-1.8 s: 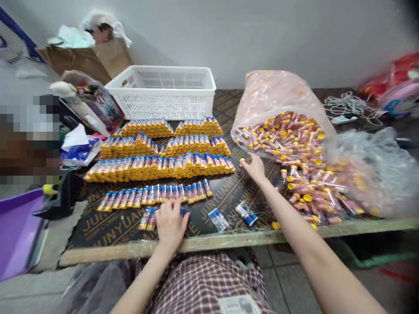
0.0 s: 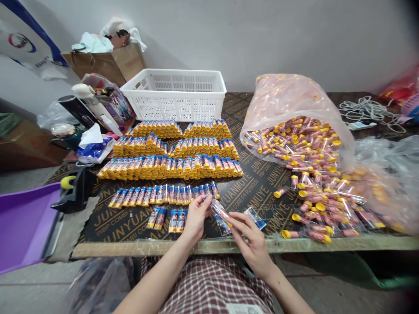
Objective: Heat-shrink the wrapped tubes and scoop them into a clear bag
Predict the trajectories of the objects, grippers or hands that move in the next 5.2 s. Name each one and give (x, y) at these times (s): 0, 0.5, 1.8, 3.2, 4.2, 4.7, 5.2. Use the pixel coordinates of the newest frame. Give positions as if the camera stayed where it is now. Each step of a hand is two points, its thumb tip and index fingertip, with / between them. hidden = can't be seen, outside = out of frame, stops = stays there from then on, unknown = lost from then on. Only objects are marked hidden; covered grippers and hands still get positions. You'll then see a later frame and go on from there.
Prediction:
pink tube with yellow cap: (222, 214) (227, 225) hidden hidden hidden hidden hidden
pink tube with yellow cap: (280, 193) (280, 193) (280, 192) (246, 209) (232, 226) (234, 229) hidden
blue and clear shrink sleeve: (215, 207) (226, 219) hidden hidden hidden hidden hidden
blue and clear shrink sleeve: hidden hidden (224, 224) (220, 201) (228, 219) (230, 223) hidden
left hand: (214, 197)/(213, 199) (231, 219)/(227, 215) (200, 213)/(202, 203) (219, 199)/(214, 195) (234, 218)/(230, 216) (236, 223)/(232, 218) (205, 216)/(199, 212)
right hand: (235, 231)/(226, 218) (235, 236)/(230, 204) (284, 192)/(275, 188) (253, 224)/(250, 210) (237, 234)/(237, 204) (237, 240)/(234, 207) (266, 219)/(259, 206)

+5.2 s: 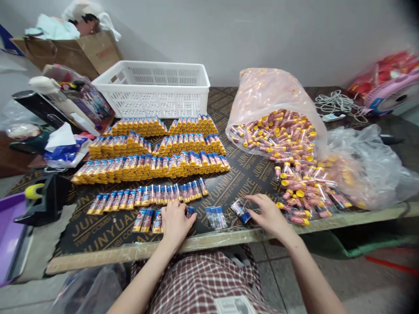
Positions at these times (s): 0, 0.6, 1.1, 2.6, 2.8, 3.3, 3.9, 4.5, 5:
pink tube with yellow cap: (272, 217) (270, 213) (249, 200) (213, 222) (215, 223) (213, 222) hidden hidden hidden
pink tube with yellow cap: hidden hidden hidden hidden hidden hidden hidden (266, 203) (238, 201)
left hand: (193, 213)/(187, 210) (215, 214)/(213, 214) (211, 213)/(212, 213) (218, 215)/(217, 211) (221, 220)/(219, 214) (220, 219)/(218, 214) (187, 188)/(180, 185) (209, 213)/(209, 213) (210, 207)/(204, 205)
right hand: (251, 209)/(245, 198) (268, 213)/(266, 213) (252, 203)/(250, 198) (223, 229)/(219, 200) (224, 233)/(215, 202) (221, 232)/(217, 200) (270, 205)/(268, 200) (264, 204)/(262, 204) (241, 206)/(239, 200)

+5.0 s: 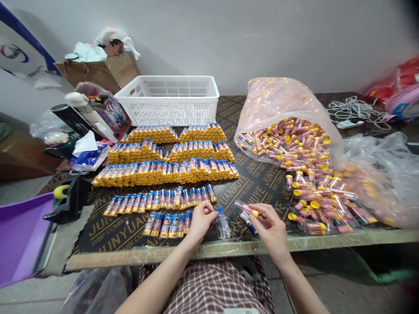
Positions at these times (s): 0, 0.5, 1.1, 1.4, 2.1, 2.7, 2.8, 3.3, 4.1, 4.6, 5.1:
pink tube with yellow cap: (248, 209) (234, 211) (221, 219) (223, 224) (224, 228) (164, 222) stops
pink tube with yellow cap: (296, 218) (296, 218) (296, 218) (296, 218) (296, 218) (295, 217) (295, 217) (295, 217) (240, 211) (237, 211) (233, 214)
blue and clear shrink sleeve: (221, 219) (214, 204) (209, 204) (221, 217) (222, 224) (164, 220) stops
blue and clear shrink sleeve: hidden hidden hidden hidden hidden (221, 226) (221, 226) (224, 227) (219, 206) stops
left hand: (219, 214)/(213, 212) (211, 198)/(208, 199) (214, 202)/(211, 201) (226, 220)/(226, 224) (226, 222)/(226, 229) (173, 218)/(161, 225) (178, 213)/(169, 217) (220, 221)/(219, 220) (216, 202)/(212, 203) (213, 198)/(210, 205) (211, 198)/(210, 204)
right hand: (251, 215)/(249, 208) (243, 226)/(239, 213) (233, 230)/(225, 217) (231, 231)/(232, 204) (231, 240)/(226, 207) (277, 206)/(273, 195) (286, 212)/(282, 203) (297, 218)/(292, 214) (247, 223)/(246, 214) (246, 225)/(242, 215) (243, 229)/(237, 218)

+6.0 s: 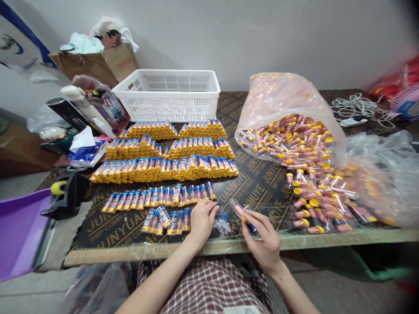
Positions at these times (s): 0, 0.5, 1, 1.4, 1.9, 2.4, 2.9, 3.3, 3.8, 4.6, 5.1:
pink tube with yellow cap: (238, 210) (234, 211) (224, 225) (226, 222) (229, 226) (229, 225) hidden hidden hidden hidden hidden
pink tube with yellow cap: hidden hidden hidden hidden hidden hidden hidden hidden (253, 207) (222, 212) (229, 226)
blue and clear shrink sleeve: (219, 215) (215, 203) (223, 213) (225, 217) (228, 221) (228, 220) hidden hidden hidden hidden hidden
blue and clear shrink sleeve: hidden hidden hidden hidden hidden hidden hidden (221, 220) (222, 208) (215, 205) (227, 220)
left hand: (220, 206)/(221, 207) (209, 193)/(208, 200) (226, 210)/(223, 205) (228, 212)/(226, 211) (233, 220)/(228, 218) (235, 222)/(229, 219) (204, 189)/(197, 182) (215, 222)/(212, 219) (222, 210)/(217, 202) (213, 196)/(211, 198) (232, 218)/(228, 219)
right hand: (247, 224)/(243, 213) (243, 227)/(239, 216) (236, 227)/(232, 210) (233, 232)/(232, 204) (235, 237)/(233, 204) (234, 238)/(237, 203) (252, 211)/(251, 195) (300, 199)/(296, 202) (251, 208)/(250, 199) (236, 229)/(226, 216) (234, 237)/(231, 205)

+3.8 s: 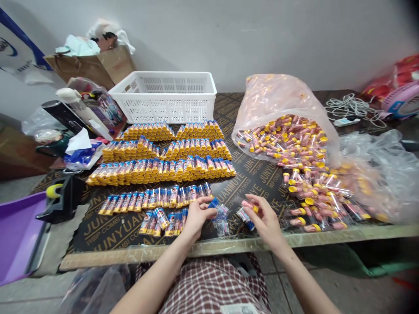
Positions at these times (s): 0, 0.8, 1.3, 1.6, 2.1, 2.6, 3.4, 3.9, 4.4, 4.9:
pink tube with yellow cap: (249, 206) (218, 212) (226, 225) (227, 226) (221, 221) hidden hidden hidden hidden hidden
pink tube with yellow cap: hidden hidden hidden hidden hidden hidden (250, 208) (236, 210) (222, 213) (224, 220)
blue and clear shrink sleeve: (219, 208) (212, 205) (224, 220) (225, 221) (220, 217) hidden hidden hidden hidden hidden
blue and clear shrink sleeve: hidden hidden hidden hidden hidden (221, 223) (222, 223) (214, 201) (212, 204) (221, 213)
left hand: (219, 210)/(214, 202) (209, 196)/(208, 198) (229, 217)/(225, 219) (230, 220)/(226, 220) (225, 212)/(219, 213) (201, 195)/(197, 194) (217, 218)/(218, 219) (213, 196)/(209, 198) (208, 193)/(208, 199) (228, 215)/(226, 211)
right hand: (247, 207)/(246, 199) (233, 228)/(223, 216) (231, 237)/(227, 204) (232, 239)/(230, 205) (229, 236)/(233, 201) (279, 208)/(273, 199) (250, 209)/(251, 205) (245, 225)/(242, 212) (236, 230)/(231, 217) (234, 228)/(235, 206)

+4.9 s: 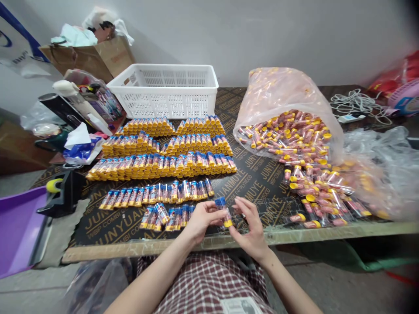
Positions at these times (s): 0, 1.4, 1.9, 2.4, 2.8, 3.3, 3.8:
pink tube with yellow cap: hidden hidden (274, 176) (263, 180) (245, 203) (225, 223) (223, 248)
blue and clear shrink sleeve: (220, 219) (220, 219) (220, 220) (217, 211) (214, 203) (211, 210) (220, 240)
left hand: (228, 211)/(226, 207) (213, 187)/(206, 184) (217, 216)/(215, 215) (219, 213)/(218, 211) (215, 199)/(213, 201) (204, 200)/(206, 207) (228, 242)/(225, 232)
right hand: (234, 224)/(236, 202) (269, 182)/(275, 172) (275, 184)/(275, 172) (259, 187)/(260, 172) (249, 209)/(251, 200) (237, 238)/(233, 229) (233, 253)/(233, 228)

